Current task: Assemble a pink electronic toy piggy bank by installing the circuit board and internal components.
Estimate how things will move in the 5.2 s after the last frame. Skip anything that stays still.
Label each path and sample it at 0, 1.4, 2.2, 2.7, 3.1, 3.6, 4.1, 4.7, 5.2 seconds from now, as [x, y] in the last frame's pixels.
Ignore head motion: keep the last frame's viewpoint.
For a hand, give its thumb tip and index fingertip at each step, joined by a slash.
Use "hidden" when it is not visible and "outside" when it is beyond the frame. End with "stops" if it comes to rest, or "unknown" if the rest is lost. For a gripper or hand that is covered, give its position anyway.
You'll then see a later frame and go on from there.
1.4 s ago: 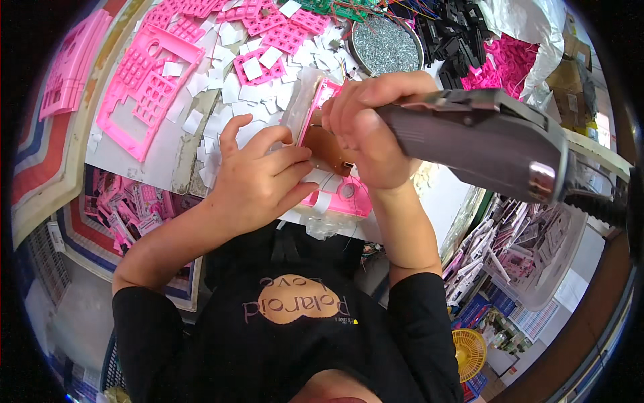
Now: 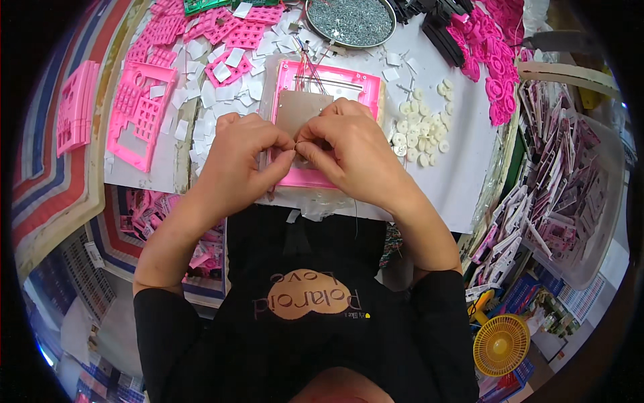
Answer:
small wired copper foil strip: hidden [292, 150] [312, 159] [312, 158] [300, 169] [293, 159] stops
left hand: [285, 157]/[285, 150] [280, 158]/[281, 149] [299, 163]/[301, 157] [300, 157]/[303, 153] [301, 154]/[310, 148] [291, 150]/[292, 141] [266, 110]/[255, 93] [239, 163]/[236, 166] [297, 154]/[294, 143]
right hand: [305, 150]/[307, 141] [305, 149]/[308, 142] [316, 169]/[323, 155] [319, 171]/[324, 163] [314, 179]/[314, 167] [307, 174]/[307, 169] [319, 185]/[305, 167] [301, 181]/[293, 154] [324, 181]/[319, 159]

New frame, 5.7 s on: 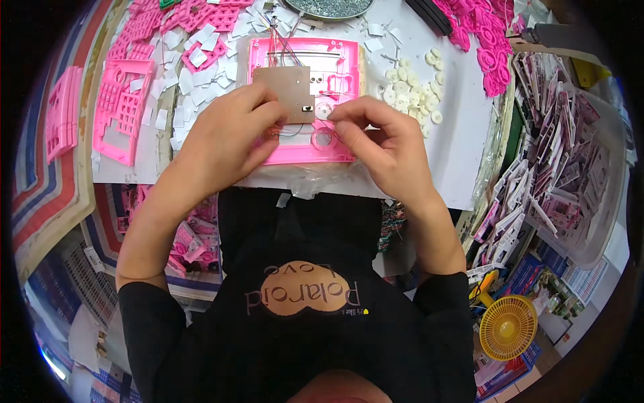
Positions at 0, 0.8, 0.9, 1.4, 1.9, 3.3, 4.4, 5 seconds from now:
left hand: [270, 139]/[278, 117] [300, 170]/[314, 157] [297, 172]/[320, 157] [297, 183]/[333, 160] [280, 86]/[290, 64] [291, 62]/[287, 57] [312, 70]/[300, 65] [306, 64]/[298, 63]
right hand: [339, 134]/[332, 124] [342, 167]/[342, 158] [341, 166]/[342, 155] [352, 138]/[340, 116] [308, 52]/[323, 49] [324, 86]/[328, 77] [327, 81]/[327, 73] [330, 100]/[321, 79]

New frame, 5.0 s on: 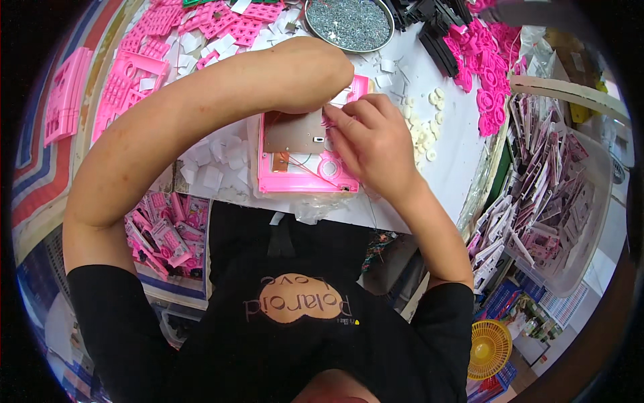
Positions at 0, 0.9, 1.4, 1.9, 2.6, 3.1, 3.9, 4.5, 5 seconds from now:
black plastic mechanism: hidden hidden hidden [445, 47] [347, 135] [293, 105] [302, 113] [298, 121] [293, 128]
left hand: [317, 92]/[309, 89] [295, 64]/[286, 56] [300, 80]/[302, 74] [301, 92]/[301, 85] [282, 98]/[275, 96] [281, 96]/[278, 90] [286, 104]/[287, 95] [283, 114]/[284, 107] [290, 111]/[285, 105]
right hand: [336, 132]/[331, 111] [333, 93]/[333, 71] [317, 110]/[309, 73] [372, 85]/[370, 45] [354, 147]/[346, 112] [302, 136]/[303, 79] [333, 134]/[320, 97] [331, 141]/[309, 109] [327, 144]/[307, 115]

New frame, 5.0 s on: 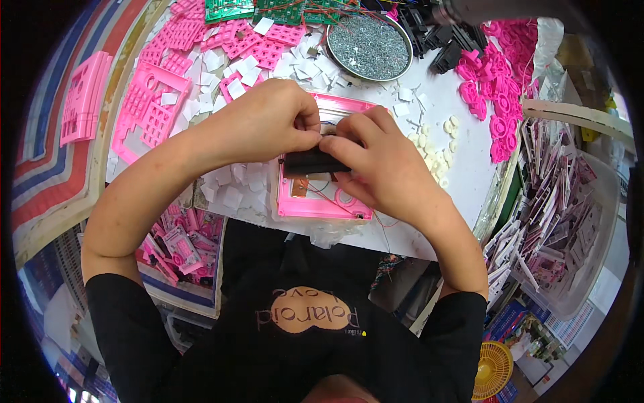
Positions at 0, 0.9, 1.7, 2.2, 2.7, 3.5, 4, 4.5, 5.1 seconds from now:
gray electric screwdriver: [493, 9] [493, 9] [543, 119] [532, 230] [501, 198] [484, 216] [556, 86] stops
black plastic mechanism: [316, 160] [330, 148] [330, 148] [330, 148] [326, 154] [319, 154] [343, 155] [337, 108] [334, 114]
left hand: [312, 138]/[307, 132] [330, 102]/[321, 95] [355, 101]/[364, 91] [328, 172]/[332, 155] [315, 174]/[315, 141] [318, 171]/[315, 141] [315, 174]/[320, 137] [310, 152]/[293, 97] [318, 158]/[321, 107]
right hand: [346, 172]/[328, 145] [367, 180]/[367, 136] [509, 112]/[514, 37] [439, 227]/[472, 140] [379, 166]/[404, 104] [310, 175]/[344, 135] [366, 181]/[367, 130] [364, 100]/[369, 122] [358, 131]/[357, 102]

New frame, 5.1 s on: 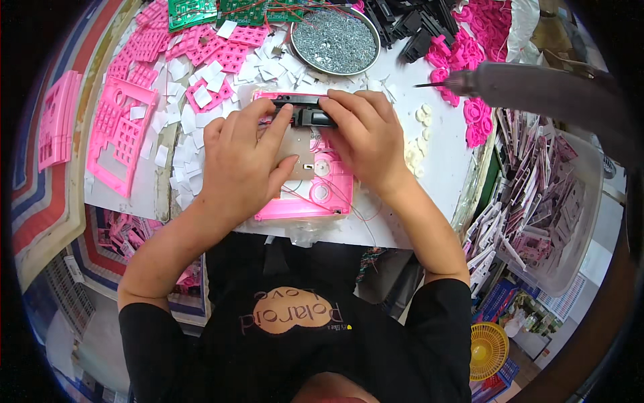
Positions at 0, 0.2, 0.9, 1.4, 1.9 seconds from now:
gray electric screwdriver: [543, 95] [543, 95] [509, 57] [526, 152] [481, 93]
black plastic mechanism: [302, 112] [309, 112] [302, 110] [302, 110] [318, 114]
left hand: [289, 158]/[287, 107] [289, 117]/[295, 86] [348, 51]/[334, 44] [333, 132]/[326, 128] [310, 128]/[315, 107]
right hand: [327, 128]/[324, 99] [368, 120]/[359, 75] [454, 38]/outside [446, 119]/[462, 59] [371, 64]/[386, 44]

